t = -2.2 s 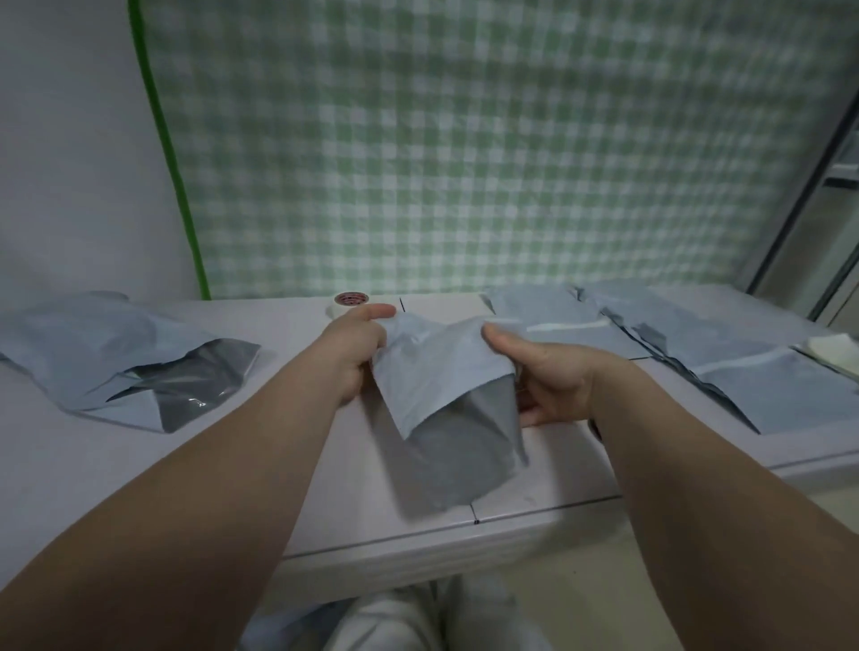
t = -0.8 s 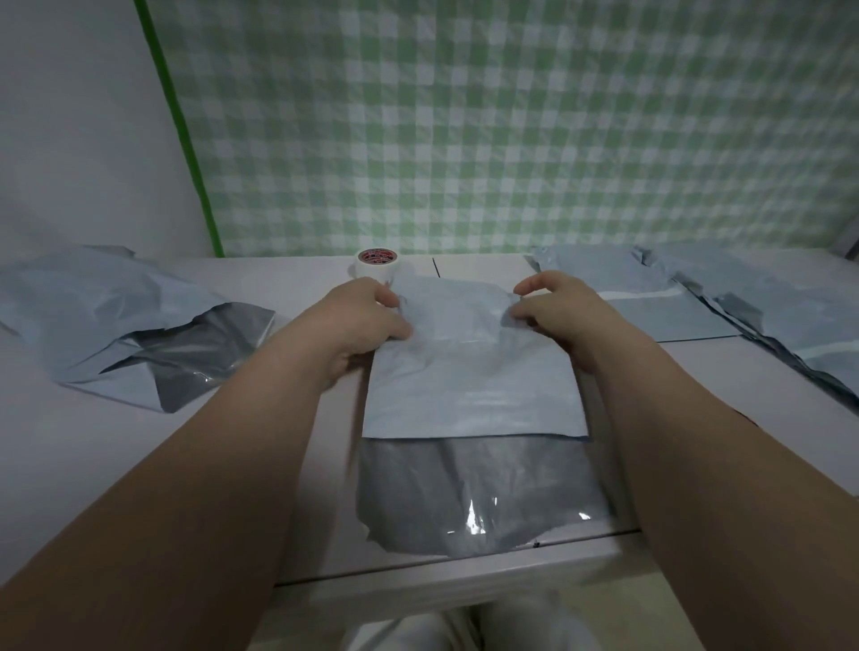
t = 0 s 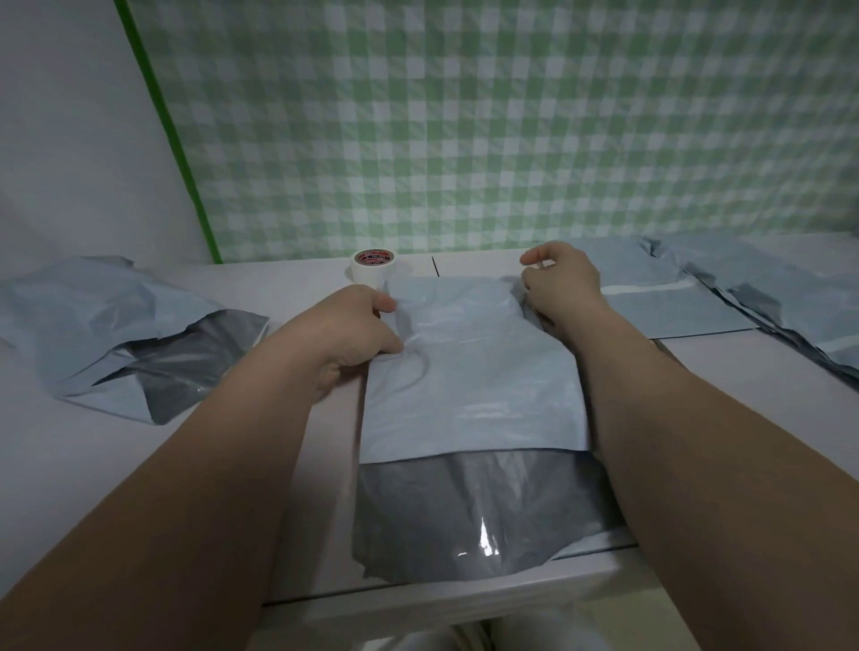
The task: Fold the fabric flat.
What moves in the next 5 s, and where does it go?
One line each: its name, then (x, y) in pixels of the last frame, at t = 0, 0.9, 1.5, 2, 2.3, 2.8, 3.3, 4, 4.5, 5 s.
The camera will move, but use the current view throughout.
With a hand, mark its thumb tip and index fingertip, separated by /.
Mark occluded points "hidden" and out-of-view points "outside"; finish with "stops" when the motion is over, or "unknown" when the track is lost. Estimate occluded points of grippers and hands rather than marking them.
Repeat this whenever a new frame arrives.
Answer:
light blue plastic mailer bag: (472, 409) (484, 418) (488, 418) (492, 419) (490, 414) (504, 414) (498, 428) (473, 423) (480, 424) (486, 430)
left hand: (400, 346)/(395, 306) (489, 345)/(496, 305) (500, 363)/(501, 310) (500, 365)/(506, 319) (503, 378)/(522, 340) (502, 407)/(525, 362) (497, 433)/(513, 373) (476, 367)/(486, 322) (481, 387)/(439, 339) (484, 442)/(466, 356)
right hand: (539, 276)/(522, 262) (523, 268)/(523, 282) (520, 293)/(534, 278) (544, 309)/(548, 285) (550, 329)/(562, 323) (572, 336)/(570, 323) (573, 401)/(589, 386) (482, 360)/(478, 340) (490, 369)/(513, 345) (513, 408)/(511, 349)

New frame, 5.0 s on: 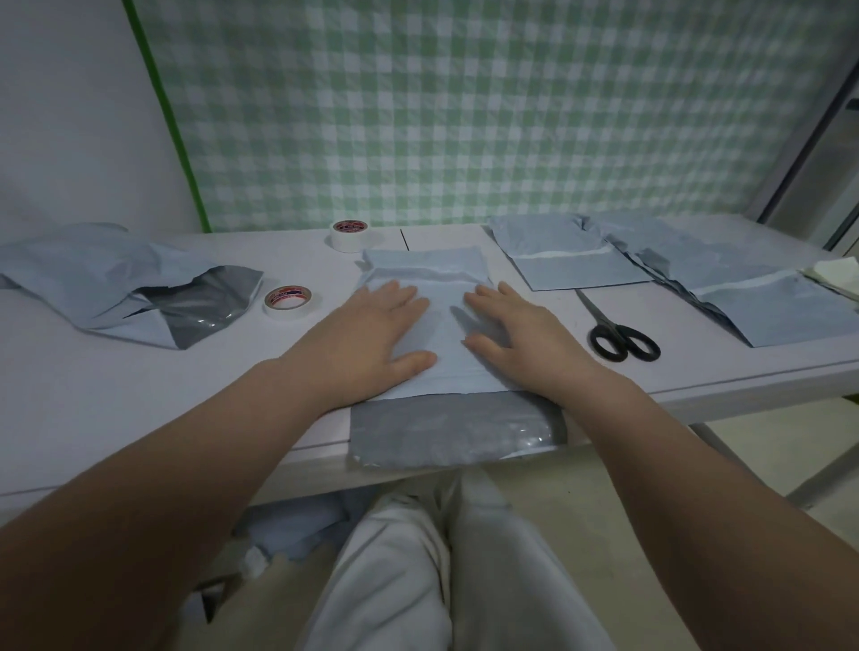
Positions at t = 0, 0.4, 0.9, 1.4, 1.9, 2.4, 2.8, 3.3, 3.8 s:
light blue plastic mailer bag: (443, 352) (432, 347) (434, 350) (439, 345) (438, 346) (438, 341) (435, 330) (437, 330) (441, 317)
left hand: (440, 350)/(428, 297) (427, 453)/(445, 367) (414, 469)/(430, 374) (413, 460)/(431, 377) (411, 460)/(439, 373) (417, 428)/(445, 371) (474, 405)/(477, 410) (477, 408)/(476, 412) (480, 378)/(478, 381)
right hand: (464, 335)/(463, 294) (470, 435)/(466, 364) (510, 449)/(509, 449) (519, 445)/(497, 446) (523, 446)/(514, 444) (535, 437)/(527, 428) (504, 429)/(495, 416) (527, 424)/(522, 420) (562, 394)/(555, 390)

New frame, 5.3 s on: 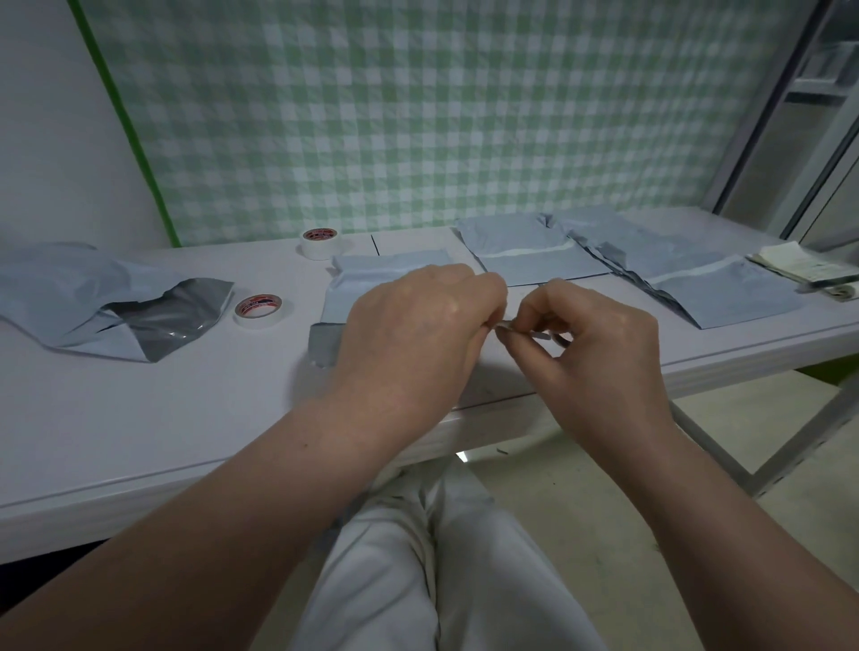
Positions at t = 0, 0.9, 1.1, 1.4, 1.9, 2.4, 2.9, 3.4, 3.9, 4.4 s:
light blue plastic mailer bag: (383, 285) (422, 279) (413, 279) (411, 291) (404, 305) stops
left hand: (476, 312)/(481, 324) (352, 288)/(360, 273) (343, 272)/(360, 296) (334, 282)/(324, 319) (329, 306)/(333, 277) (347, 329)/(352, 295) (348, 337)/(331, 338) (323, 331)/(329, 336) (403, 344)/(397, 307) (401, 341)/(396, 302)
right hand: (507, 328)/(518, 329) (503, 251)/(527, 270) (495, 243)/(518, 261) (488, 254)/(491, 249) (488, 284)/(464, 279) (460, 313)/(447, 269) (450, 316)/(446, 266) (446, 325)/(446, 272) (442, 326)/(443, 270) (445, 320)/(446, 279)

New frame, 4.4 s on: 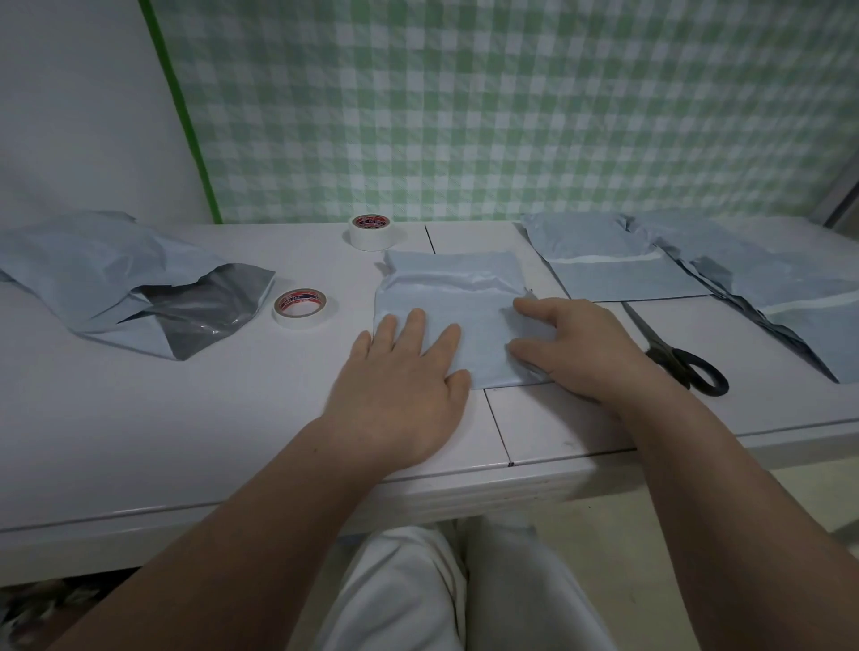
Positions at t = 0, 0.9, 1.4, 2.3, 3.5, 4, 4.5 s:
left hand: (460, 362)/(456, 312) (463, 364)/(445, 311) (449, 358)/(450, 310) (468, 402)/(480, 387) (394, 396)/(382, 424) (404, 330)/(406, 323) (398, 320)/(405, 309)
right hand: (512, 339)/(515, 289) (472, 376)/(457, 341) (503, 421)/(481, 359) (512, 419)/(502, 368) (433, 343)/(433, 340) (423, 347)/(425, 327) (424, 347)/(426, 312)

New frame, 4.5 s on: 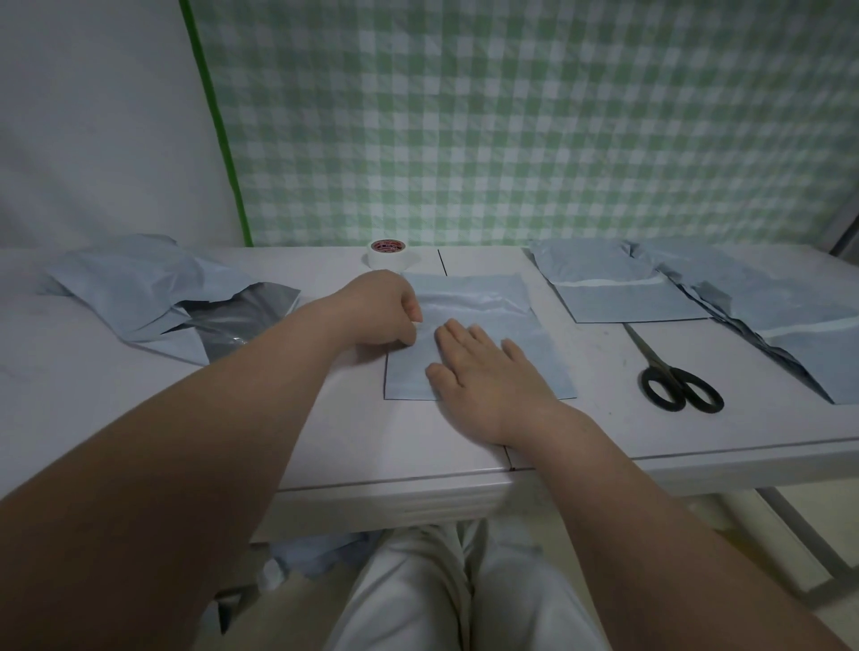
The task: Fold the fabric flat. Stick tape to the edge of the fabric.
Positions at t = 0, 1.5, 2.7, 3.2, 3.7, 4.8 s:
light blue plastic mailer bag: (472, 326) (470, 336) (468, 341) stops
thin white tape roll: (322, 323) (322, 323) (322, 323) (322, 323) (337, 317) (448, 251)
left hand: (411, 336)/(418, 326) (461, 369)/(432, 323) (386, 398)/(421, 388) (366, 400)/(398, 392) (310, 341)/(334, 318) (436, 240)/(439, 222)
right hand: (435, 360)/(437, 329) (510, 363)/(516, 354) (534, 369)/(511, 367) (561, 387)/(526, 350) (565, 384)/(542, 330) (457, 245)/(447, 243)

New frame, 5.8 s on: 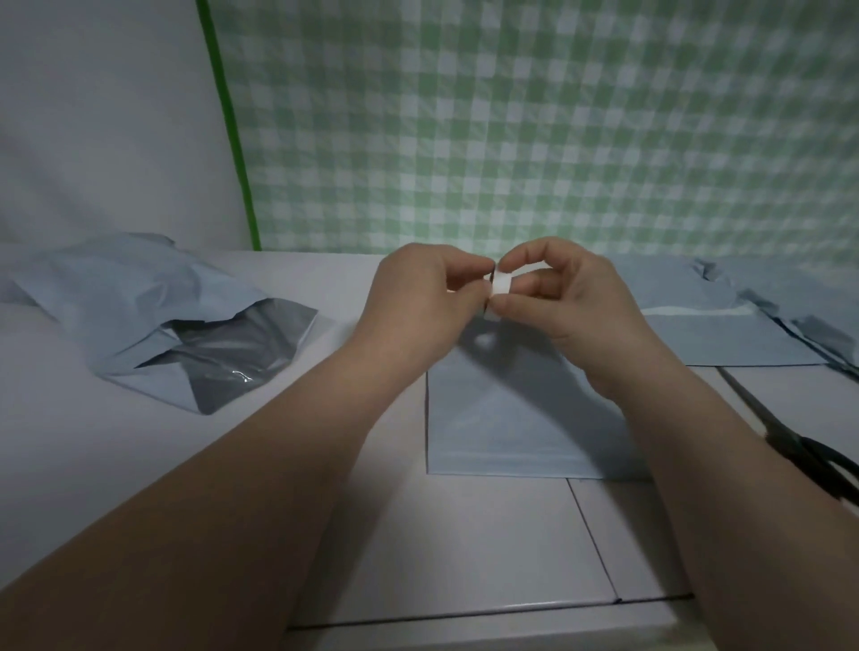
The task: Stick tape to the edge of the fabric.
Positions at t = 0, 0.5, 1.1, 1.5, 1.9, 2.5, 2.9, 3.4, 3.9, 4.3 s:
thin white tape roll: (497, 286) (501, 288) (496, 291) (528, 290) (520, 306) (525, 350) (522, 354) (519, 360) stops
left hand: (486, 280)/(494, 259) (484, 275)/(487, 289) (474, 269)/(482, 277) (465, 270)/(466, 277) (440, 285)/(438, 300) (440, 345)/(427, 355) (436, 350)/(420, 362) (429, 351)/(414, 362) (399, 320)/(419, 310) (501, 392)/(472, 322)
right hand: (489, 302)/(498, 270) (488, 312)/(492, 276) (496, 272)/(505, 296) (517, 245)/(540, 296) (502, 256)/(542, 300) (488, 319)/(519, 336) (485, 320)/(522, 337) (483, 331)/(517, 342) (479, 326)/(511, 344) (474, 324)/(495, 344)

